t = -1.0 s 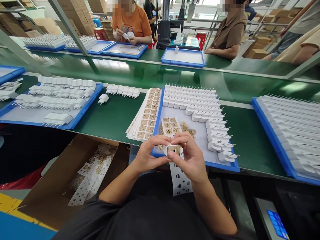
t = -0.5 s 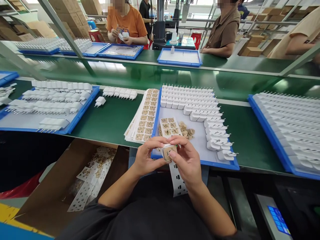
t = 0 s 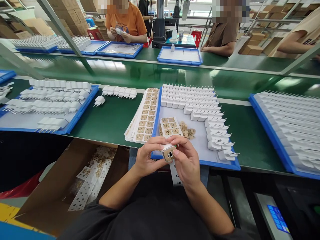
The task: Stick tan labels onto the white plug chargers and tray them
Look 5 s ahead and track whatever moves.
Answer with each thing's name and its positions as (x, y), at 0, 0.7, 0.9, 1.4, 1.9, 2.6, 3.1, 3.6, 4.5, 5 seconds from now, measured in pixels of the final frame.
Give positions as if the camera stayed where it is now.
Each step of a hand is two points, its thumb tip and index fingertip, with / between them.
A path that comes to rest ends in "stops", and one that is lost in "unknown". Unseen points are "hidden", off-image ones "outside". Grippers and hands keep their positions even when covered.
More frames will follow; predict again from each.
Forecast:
white plug charger: (169, 153) (168, 151) (167, 148) (149, 132) (103, 100) (107, 101) stops
tan label backing: (170, 154) (170, 152) (168, 150) (193, 123) (196, 125) (201, 127) stops
partly used white label sheet: (174, 163) (174, 163) (174, 163) (174, 163) (174, 163) (176, 143) (180, 148) (183, 154) (184, 157) (185, 157)
tan label: hidden hidden hidden hidden hidden hidden hidden hidden (183, 154) (215, 161)
left hand: (171, 160)/(165, 149) (171, 159)/(163, 149) (170, 158)/(163, 145) (149, 136)/(143, 126) (109, 96)/(107, 99) (162, 139)/(163, 136) (173, 139)/(175, 133) (181, 162)/(182, 150) (179, 159)/(182, 147) (169, 143)/(178, 139)
right hand: (173, 150)/(173, 145) (174, 147)/(173, 142) (173, 149)/(172, 148) (195, 126)/(195, 122) (187, 130)/(186, 129) (186, 137)/(186, 135) (190, 158)/(185, 148) (187, 154)/(187, 149) (189, 154)/(187, 154) (223, 161)/(220, 159)

